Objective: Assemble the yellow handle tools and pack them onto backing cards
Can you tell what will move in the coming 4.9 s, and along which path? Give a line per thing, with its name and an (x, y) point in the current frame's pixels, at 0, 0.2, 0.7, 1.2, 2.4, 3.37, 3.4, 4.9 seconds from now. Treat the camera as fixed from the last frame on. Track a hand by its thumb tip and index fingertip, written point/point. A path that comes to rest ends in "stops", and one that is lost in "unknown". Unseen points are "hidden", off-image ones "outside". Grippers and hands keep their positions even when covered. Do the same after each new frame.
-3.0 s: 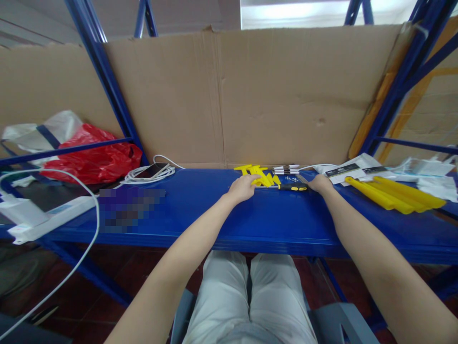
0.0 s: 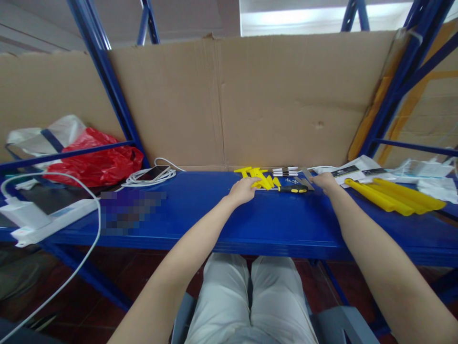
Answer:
metal scraper blade: hidden (302, 170) (265, 176) (267, 181) (268, 178) (277, 187) (277, 187) (271, 181)
left hand: (254, 187)/(260, 180) (254, 188)/(261, 180) (255, 188)/(261, 180) (255, 189)/(262, 180) (258, 187)/(266, 179) (264, 192)/(273, 184) (265, 192)/(274, 184) (260, 189)/(268, 180)

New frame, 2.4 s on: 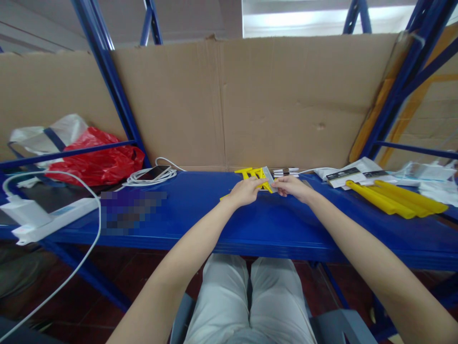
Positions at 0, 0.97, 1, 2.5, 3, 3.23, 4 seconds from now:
metal scraper blade: (269, 179) (277, 188) (277, 188) (271, 182) stops
yellow plastic clamp plate: (277, 182) (277, 182) (277, 182) (277, 182) (277, 182) (278, 181) (285, 172)
right hand: (267, 185)/(275, 189) (271, 178)/(274, 183) (271, 178)/(274, 183) (275, 186)/(280, 182) (277, 184)/(281, 181) (278, 183)/(282, 183) (285, 164)/(280, 166)

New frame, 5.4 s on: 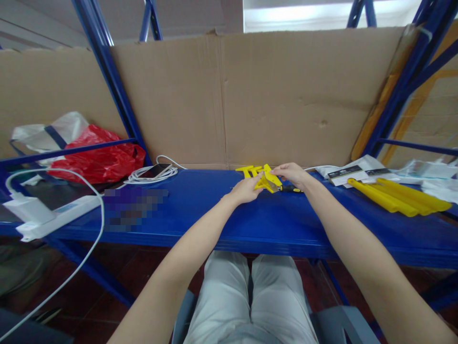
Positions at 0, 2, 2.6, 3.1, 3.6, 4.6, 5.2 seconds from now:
yellow plastic clamp plate: (272, 177) (273, 189) stops
left hand: (262, 189)/(264, 171) (263, 194)/(270, 186) stops

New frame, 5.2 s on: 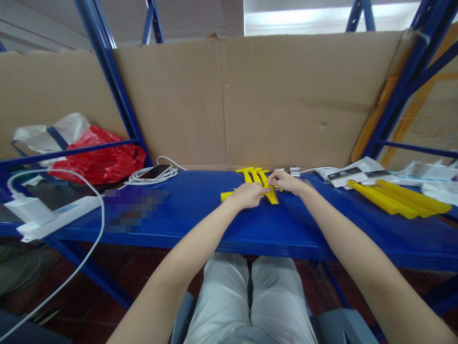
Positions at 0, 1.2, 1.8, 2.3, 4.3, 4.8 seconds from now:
yellow plastic clamp plate: (271, 194) (264, 179) (262, 178) (262, 179) (268, 183) (268, 183)
left hand: (262, 195)/(271, 190) (256, 188)/(259, 171) (251, 188)/(258, 174) (256, 188)/(258, 174) (259, 191)/(262, 176) (259, 191)/(262, 177)
right hand: (269, 183)/(269, 183) (263, 184)/(266, 183) (262, 184)/(265, 182) (262, 183)/(264, 183) (295, 184)/(294, 186) unknown

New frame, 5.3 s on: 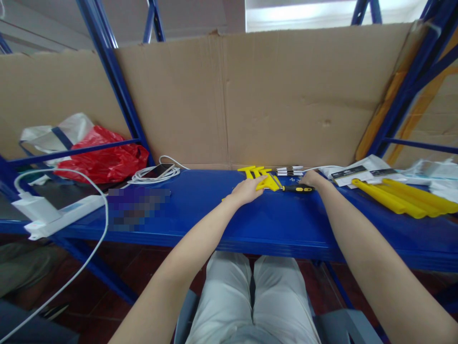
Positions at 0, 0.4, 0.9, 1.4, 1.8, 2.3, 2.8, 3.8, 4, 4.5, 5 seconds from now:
yellow scraper handle: (253, 187) (253, 185) (246, 192) stops
yellow plastic clamp plate: (271, 182) (270, 179) (261, 171) (262, 171) (262, 171) (262, 170) (262, 170) (255, 168) stops
black and yellow screwdriver: (291, 188) (291, 188) (291, 188) hidden hidden hidden hidden (290, 188) (290, 188) (295, 172) (315, 167)
left hand: (262, 190)/(265, 175) (261, 188)/(266, 174) (261, 181)/(260, 180) (263, 181)/(261, 180) (262, 182)/(261, 181) (263, 180)/(260, 180) (262, 181)/(260, 180) (258, 177)/(256, 176) stops
right hand: (297, 183)/(300, 183) (301, 180)/(301, 182) (280, 173)/(278, 174) (268, 174)/(270, 176) (266, 176)/(270, 177) (264, 175)/(273, 172) (264, 174)/(273, 173) (295, 193)/(295, 188) (297, 194)/(295, 187) (303, 167)/(308, 169) (333, 151)/(339, 156)

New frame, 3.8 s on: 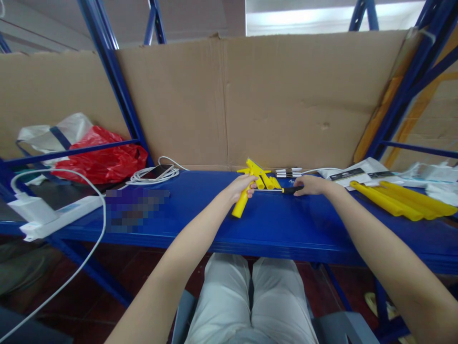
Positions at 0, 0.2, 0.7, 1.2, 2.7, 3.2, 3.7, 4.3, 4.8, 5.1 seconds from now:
yellow plastic clamp plate: (255, 170) (255, 170) (252, 170) (251, 170) (251, 171) (251, 170) (249, 170) (247, 172) (244, 172) (243, 172)
black and yellow screwdriver: (289, 190) (289, 190) (295, 174) (314, 169) (323, 165) (324, 165) (323, 163) (316, 163) (310, 164) (308, 163)
right hand: (294, 195)/(295, 190) (296, 196)/(294, 189) (302, 169)/(307, 171) (332, 154)/(338, 159) (353, 155)/(352, 157) (351, 155)/(351, 157) (350, 153)/(350, 154) (343, 145)/(342, 154) (341, 147)/(328, 160) (341, 154)/(328, 157)

